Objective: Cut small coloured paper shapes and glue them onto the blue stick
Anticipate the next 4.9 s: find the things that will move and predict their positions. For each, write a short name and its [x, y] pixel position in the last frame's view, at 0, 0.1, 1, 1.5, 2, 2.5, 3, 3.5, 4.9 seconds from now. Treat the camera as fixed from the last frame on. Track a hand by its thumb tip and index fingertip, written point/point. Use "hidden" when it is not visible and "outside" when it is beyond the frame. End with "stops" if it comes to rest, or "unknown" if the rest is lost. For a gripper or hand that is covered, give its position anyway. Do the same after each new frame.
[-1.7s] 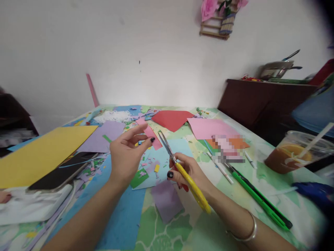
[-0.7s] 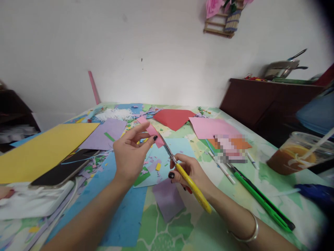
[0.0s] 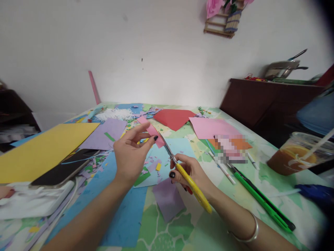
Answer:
pink paper strip: [152, 132] [152, 132] [152, 132] [152, 132] [153, 133] [154, 134] [154, 134] [157, 135] [159, 137]
left hand: [155, 136]/[150, 123] [155, 136]/[149, 122] [155, 136]/[148, 123] [156, 137]/[148, 123] [157, 137]/[150, 124] [157, 137]/[150, 123] [158, 137]/[151, 124] [159, 139]/[153, 125] [162, 142]/[155, 127]

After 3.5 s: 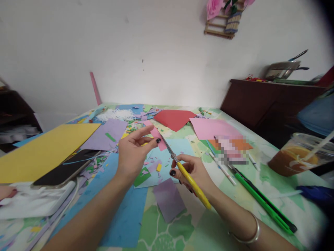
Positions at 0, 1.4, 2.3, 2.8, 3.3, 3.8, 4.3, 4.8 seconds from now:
pink paper strip: [157, 136] [159, 138] [161, 139] [161, 140] stops
left hand: [160, 140]/[154, 125] [162, 143]/[156, 128] [163, 144]/[158, 129] [166, 145]/[159, 129] stops

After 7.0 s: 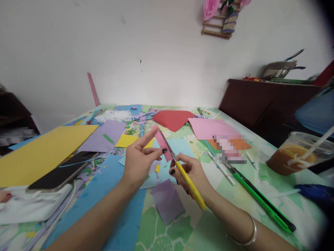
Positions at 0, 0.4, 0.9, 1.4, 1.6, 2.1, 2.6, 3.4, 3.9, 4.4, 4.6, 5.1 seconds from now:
pink paper strip: [162, 144] [163, 143] [163, 144] [165, 145] [165, 146] [165, 146] [166, 147] [166, 147] [166, 148] stops
left hand: [165, 148]/[157, 128] [166, 149]/[156, 128] [167, 150]/[157, 129] [167, 152]/[158, 129] [168, 152]/[159, 129] [167, 151]/[159, 129] [169, 152]/[161, 130] [168, 152]/[160, 130] [169, 153]/[162, 131] stops
right hand: [166, 172]/[173, 170] [166, 171]/[174, 170] [166, 171]/[174, 169] [167, 170]/[176, 170] [167, 170]/[176, 169] [166, 170]/[174, 169] [166, 169]/[176, 169] [167, 169]/[174, 168] [168, 165]/[173, 168] stops

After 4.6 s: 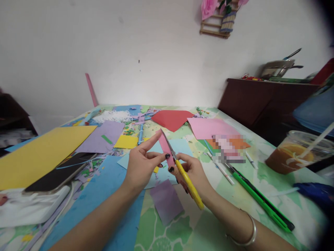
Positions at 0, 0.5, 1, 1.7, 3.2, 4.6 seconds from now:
yellow and red handled scissors: [180, 166] [180, 166] [192, 155] [193, 153] [192, 162] [196, 169]
pink paper strip: [165, 149] [166, 149] [168, 150] [177, 160] [146, 171] [149, 170]
left hand: [168, 154]/[160, 132] [168, 155]/[161, 132] [172, 156]/[162, 132] [176, 155]/[173, 148] [160, 157]/[158, 163] [159, 148]/[159, 153]
right hand: [167, 166]/[173, 167] [167, 165]/[173, 165] [178, 154]/[181, 151] [179, 156]/[184, 149] [180, 163]/[182, 164] [186, 176]/[188, 174]

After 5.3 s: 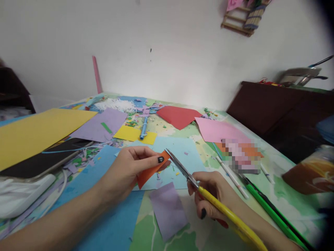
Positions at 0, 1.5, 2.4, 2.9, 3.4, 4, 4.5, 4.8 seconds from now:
left hand: [164, 157]/[162, 160] [161, 158]/[156, 161] stops
right hand: [190, 216]/[193, 199] [183, 221]/[193, 200] [184, 220]/[194, 201] [188, 219]/[191, 201] [183, 215]/[192, 201] [183, 222]/[194, 202] [183, 220]/[194, 202] [190, 219]/[192, 200]

